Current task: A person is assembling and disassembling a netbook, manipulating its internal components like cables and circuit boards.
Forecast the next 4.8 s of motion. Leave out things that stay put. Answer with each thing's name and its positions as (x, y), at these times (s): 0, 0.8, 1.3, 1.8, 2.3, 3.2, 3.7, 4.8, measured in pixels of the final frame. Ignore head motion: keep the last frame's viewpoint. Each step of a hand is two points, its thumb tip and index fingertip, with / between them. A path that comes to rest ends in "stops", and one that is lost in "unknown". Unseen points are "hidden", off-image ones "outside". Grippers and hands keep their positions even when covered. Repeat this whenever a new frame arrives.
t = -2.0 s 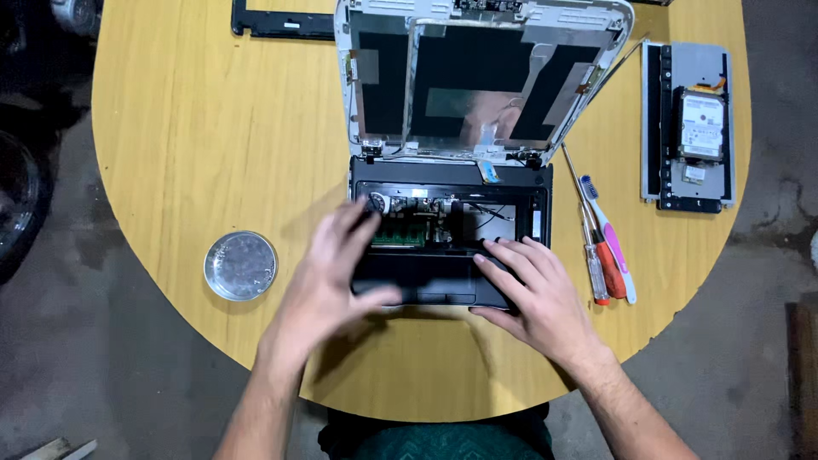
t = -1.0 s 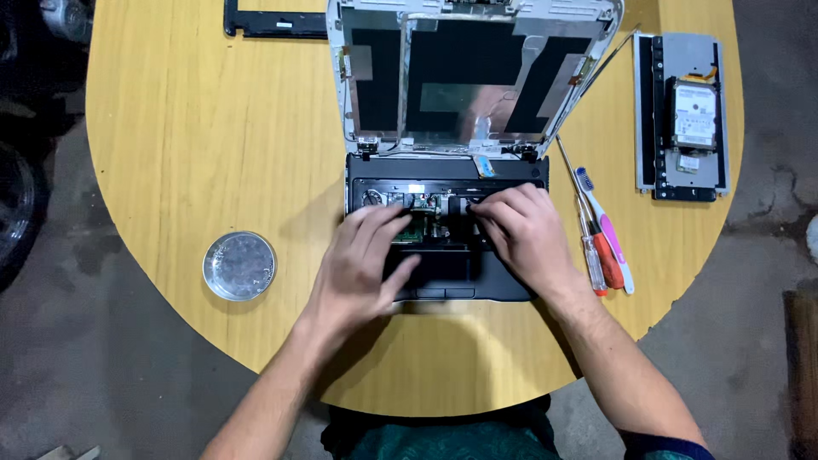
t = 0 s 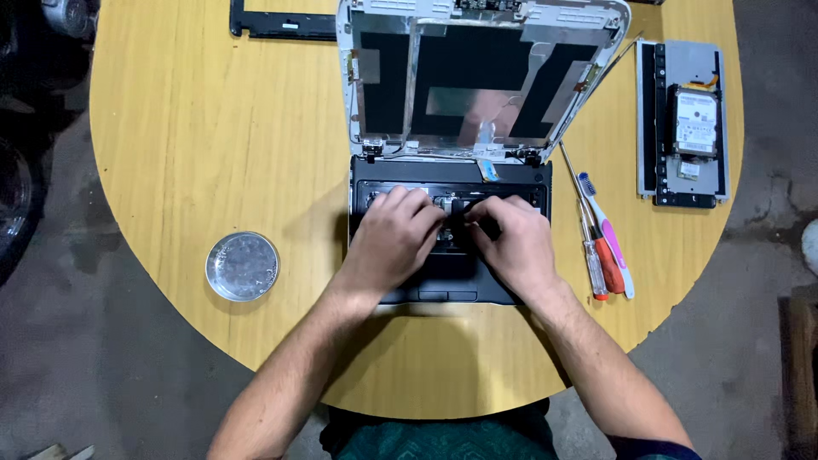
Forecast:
thin black internal cable: (472, 220) (474, 217) (474, 215) (480, 216) (483, 215) (488, 214) (475, 216) (456, 217)
left hand: (437, 225)/(441, 217) (432, 219)/(439, 212) (437, 227)/(444, 216) (450, 228)/(447, 222) (441, 217)/(442, 216) (442, 224)/(442, 219) (444, 224)/(447, 220) (422, 209)/(425, 201)
right hand: (473, 227)/(471, 217) (485, 219)/(497, 204) (475, 212)/(480, 208) (482, 215)/(492, 209) (486, 215)/(493, 208) (497, 225)/(496, 206) (481, 223)/(476, 222) (458, 218)/(465, 221)

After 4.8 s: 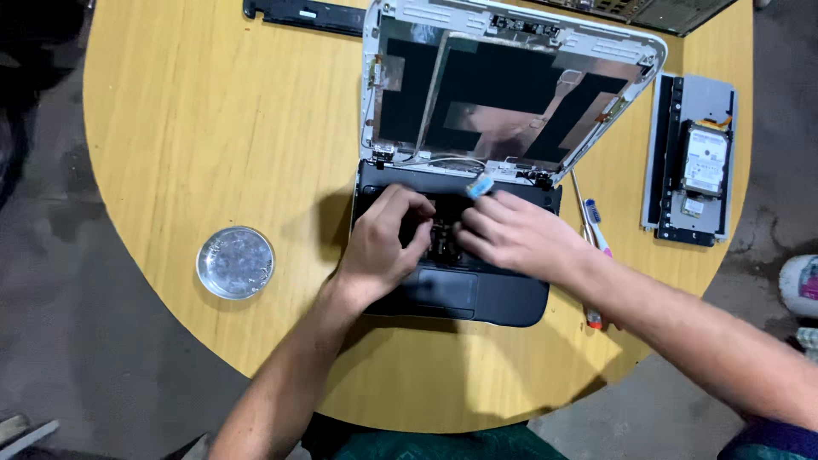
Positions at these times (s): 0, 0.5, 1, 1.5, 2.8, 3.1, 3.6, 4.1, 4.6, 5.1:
thin black internal cable: (460, 230) (499, 233) (492, 232) (488, 230) (503, 230) (505, 229) (504, 236) (499, 234) stops
left hand: (426, 219)/(430, 212) (430, 226)/(441, 224) (427, 228)/(439, 225) (428, 228)/(438, 226) (456, 220)/(447, 225) (453, 215)/(440, 222) (438, 235)/(433, 227) (422, 252)/(423, 245) (397, 229)/(396, 209) (368, 206)/(371, 161)
right hand: (461, 231)/(468, 234) (506, 240)/(512, 222) (506, 226)/(508, 211) (501, 208)/(497, 200) (515, 206)/(506, 206) (514, 206)/(503, 206) (488, 254)/(492, 239) (479, 203)/(483, 174) (487, 199)/(484, 189) (495, 198)/(484, 185)

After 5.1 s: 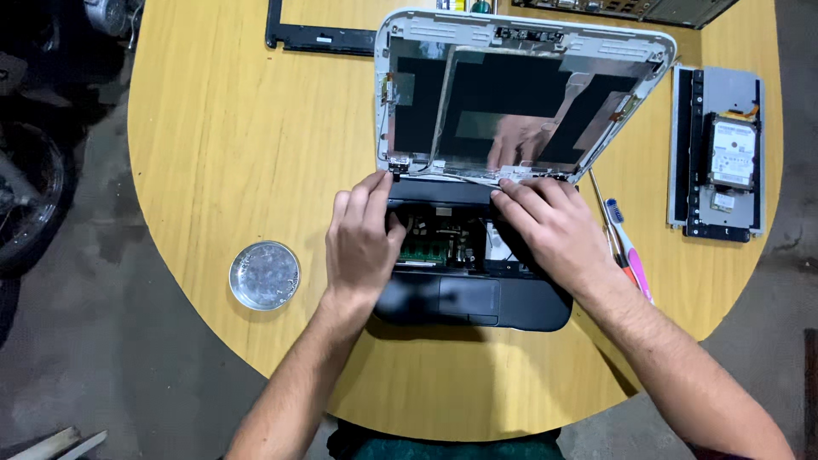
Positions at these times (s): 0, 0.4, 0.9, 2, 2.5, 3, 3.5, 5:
left hand: (386, 221)/(388, 177) (389, 214)/(390, 184) (398, 205)/(380, 162) (410, 213)/(378, 182) (398, 228)/(380, 192) (392, 233)/(381, 188) (395, 230)/(384, 188) (447, 216)/(454, 194)
right hand: (509, 209)/(498, 196) (502, 209)/(498, 196) (504, 205)/(497, 192) (506, 204)/(496, 194) (512, 206)/(499, 192) (510, 202)/(497, 195) (507, 201)/(501, 186) (509, 217)/(516, 202)

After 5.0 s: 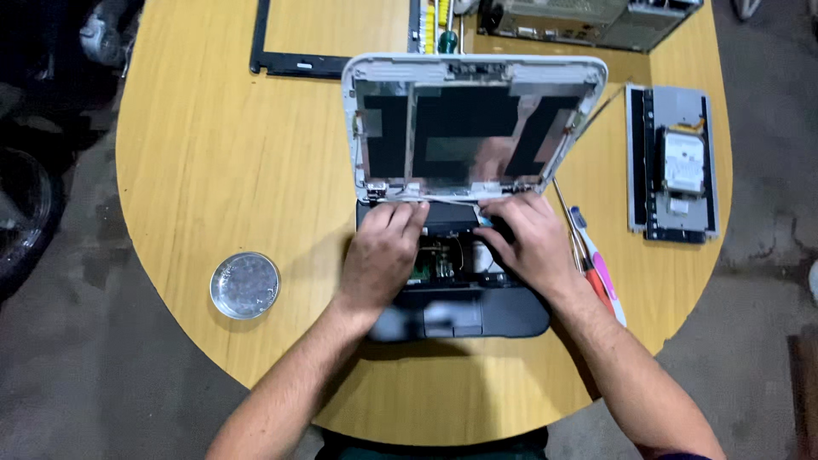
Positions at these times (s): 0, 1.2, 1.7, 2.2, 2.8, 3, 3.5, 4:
left hand: (420, 226)/(426, 205) (437, 236)/(428, 208) (434, 230)/(444, 207) (450, 235)/(462, 206) (453, 240)/(462, 207) (453, 241)/(462, 209) (450, 231)/(457, 206) (450, 238)/(458, 209)
right hand: (478, 226)/(483, 211) (519, 228)/(528, 198) (516, 228)/(540, 203) (522, 238)/(543, 208) (521, 238)/(536, 217) (524, 238)/(533, 212) (482, 243)/(475, 221) (467, 241)/(470, 209)

